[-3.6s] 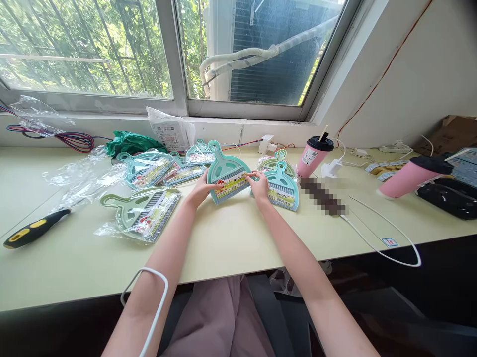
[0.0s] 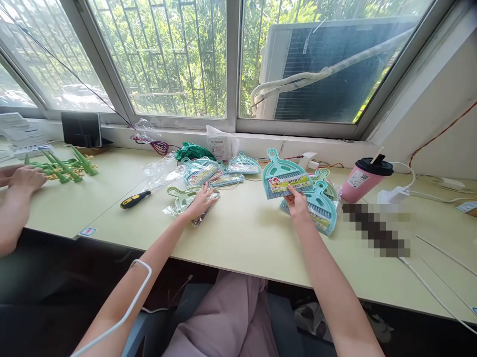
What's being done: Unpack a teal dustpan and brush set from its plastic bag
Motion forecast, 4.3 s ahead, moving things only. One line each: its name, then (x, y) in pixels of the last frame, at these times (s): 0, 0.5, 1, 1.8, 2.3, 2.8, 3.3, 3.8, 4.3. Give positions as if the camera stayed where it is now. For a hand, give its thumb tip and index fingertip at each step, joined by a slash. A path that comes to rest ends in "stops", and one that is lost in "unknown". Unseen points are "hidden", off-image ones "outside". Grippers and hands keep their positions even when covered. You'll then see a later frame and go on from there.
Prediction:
teal dustpan and brush set: (284, 177) (281, 178) (297, 173) (274, 184) (269, 184) (279, 176) (289, 173) (275, 176) (282, 178)
clear plastic bag: (159, 174) (161, 170) (234, 169) (238, 168) (243, 162) (264, 162) (287, 159) (274, 163) (282, 170)
left hand: (215, 196)/(214, 187) (171, 169)/(173, 165) (235, 183)/(246, 185) (233, 176)/(235, 176) (238, 173)/(241, 172) (258, 177)/(243, 161) (269, 188)/(269, 182) (268, 186)/(259, 172) (276, 199)/(266, 176)
right hand: (287, 185)/(293, 186) (285, 183)/(291, 187) (299, 182)/(304, 182) (282, 188)/(286, 186) (275, 189)/(279, 188) (281, 183)/(286, 181) (293, 179)/(295, 180) (280, 184)/(283, 182) (297, 182)/(296, 180)

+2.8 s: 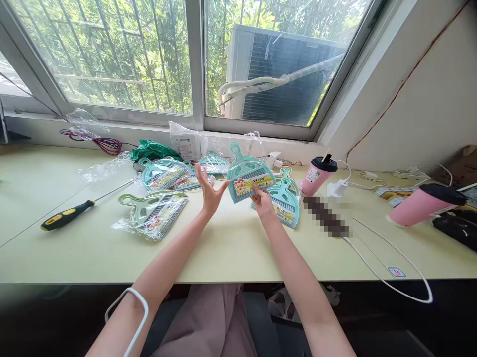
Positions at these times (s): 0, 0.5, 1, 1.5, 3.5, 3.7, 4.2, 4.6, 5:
teal dustpan and brush set: (248, 177) (257, 174) (245, 177) (251, 179) (243, 182) (253, 178) (260, 177) (244, 179) (246, 179)
clear plastic bag: (233, 164) (256, 160) (243, 165) (251, 171) (244, 175) (255, 174) (261, 173) (246, 175) (247, 176)
left hand: (228, 180)/(212, 163) (240, 190)/(240, 183) (238, 188)/(229, 174) (247, 200)/(236, 177) (224, 176)/(237, 180) (235, 183)/(238, 192) (244, 197)/(238, 209) (245, 194)/(238, 195) (243, 195)/(239, 201)
right hand: (251, 184)/(255, 181) (261, 180)/(264, 180) (250, 185)/(253, 183) (266, 182)/(265, 180) (257, 183)/(256, 182) (268, 182)/(266, 181) (275, 182)/(272, 181) (256, 183)/(255, 186) (258, 183)/(256, 187)

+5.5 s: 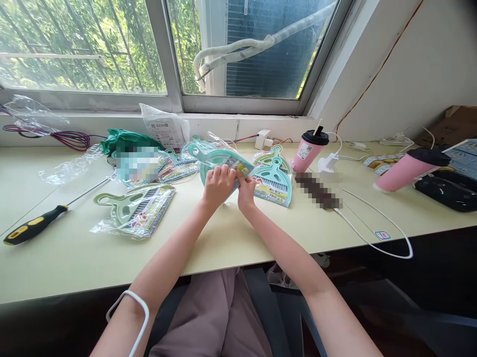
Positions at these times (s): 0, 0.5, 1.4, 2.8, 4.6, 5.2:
teal dustpan and brush set: (222, 166) (224, 164) (235, 157) (243, 158) (259, 154) (202, 187)
clear plastic bag: (222, 163) (224, 161) (236, 154) (243, 156) (260, 152) (202, 187)
left hand: (233, 174)/(231, 179) (233, 170)/(232, 176) (249, 169)/(252, 171) (221, 157)/(224, 155) (255, 183)/(257, 176) unknown
right hand: (237, 168)/(237, 176) (237, 169)/(236, 176) (247, 165)/(247, 173) (259, 160)/(258, 160) (271, 157)/(268, 153) (222, 174)/(223, 173)

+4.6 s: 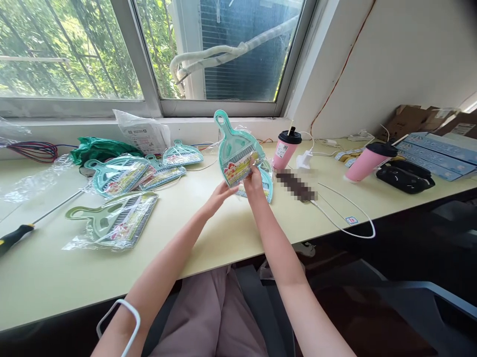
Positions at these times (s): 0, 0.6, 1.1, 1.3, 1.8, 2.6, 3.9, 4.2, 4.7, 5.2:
teal dustpan and brush set: (238, 156) (184, 192) (214, 169) (225, 165) (223, 166) (217, 167) hidden (192, 177) (204, 173) (207, 175)
clear plastic bag: (239, 154) (184, 192) (214, 169) (225, 165) (223, 166) (217, 167) hidden (192, 177) (204, 173) (207, 175)
right hand: (251, 158)/(247, 154) (203, 177)/(204, 177) (227, 167)/(228, 167) (237, 167)/(239, 166) (241, 166)/(238, 166) (232, 165)/(231, 165) (218, 176)/(215, 166) (216, 176)/(216, 178) (228, 167)/(228, 169) (227, 173)/(226, 171)

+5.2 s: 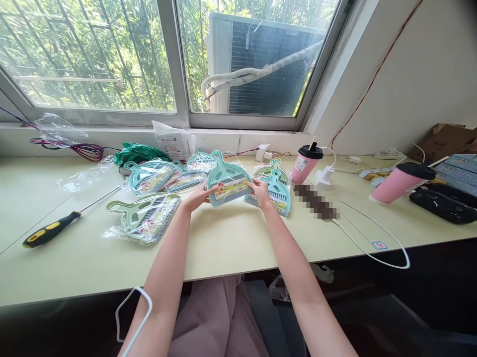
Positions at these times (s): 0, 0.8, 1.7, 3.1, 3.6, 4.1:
teal dustpan and brush set: (227, 182) (231, 174) (228, 176) (198, 167) stops
clear plastic bag: (227, 182) (231, 174) (228, 176) (198, 167) stops
teal dustpan: (276, 196) (276, 196) (276, 196) (269, 195) (248, 193) (231, 191)
small teal brush: (276, 192) (276, 192) (276, 192) (272, 191) (250, 191) (231, 187)
colourful paper label: (277, 205) (277, 205) (277, 205) (269, 204) (247, 202) (221, 199)
clear plastic bag: (276, 196) (276, 196) (276, 196) (269, 195) (248, 193) (231, 191)
left hand: (219, 189)/(219, 179) (221, 179)/(220, 181) (217, 179)/(217, 183) (187, 157)/(183, 166) (224, 180)/(220, 188) unknown
right hand: (246, 181)/(245, 180) (248, 180)/(247, 178) (249, 177)/(246, 178) (241, 202)/(242, 184) (234, 208)/(223, 197) (220, 208)/(218, 203)

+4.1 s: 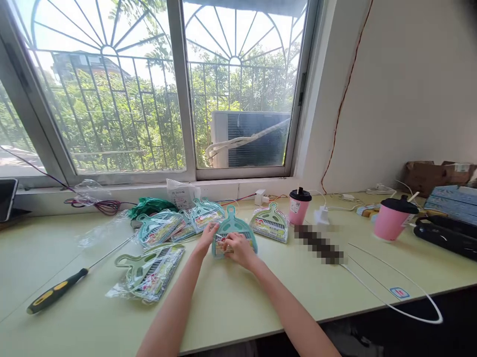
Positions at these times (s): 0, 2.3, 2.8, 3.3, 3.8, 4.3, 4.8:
teal dustpan: (235, 237) (225, 222) (231, 224) (232, 225) (234, 223) (238, 221) (232, 229)
small teal brush: (234, 233) (224, 220) (230, 222) (232, 223) (232, 220) (236, 218) (230, 227)
colourful paper label: (226, 245) (232, 232) (234, 232) (239, 232) (242, 228) (246, 227) (263, 239)
clear plastic bag: (235, 237) (228, 223) (233, 225) (232, 226) (217, 223) (197, 220) (197, 220)
right hand: (225, 256)/(223, 250) (235, 230)/(233, 230) (235, 230)/(240, 229) (238, 233)/(244, 230) (243, 227)/(248, 227) (244, 225)/(249, 227) (263, 239)/(269, 224)

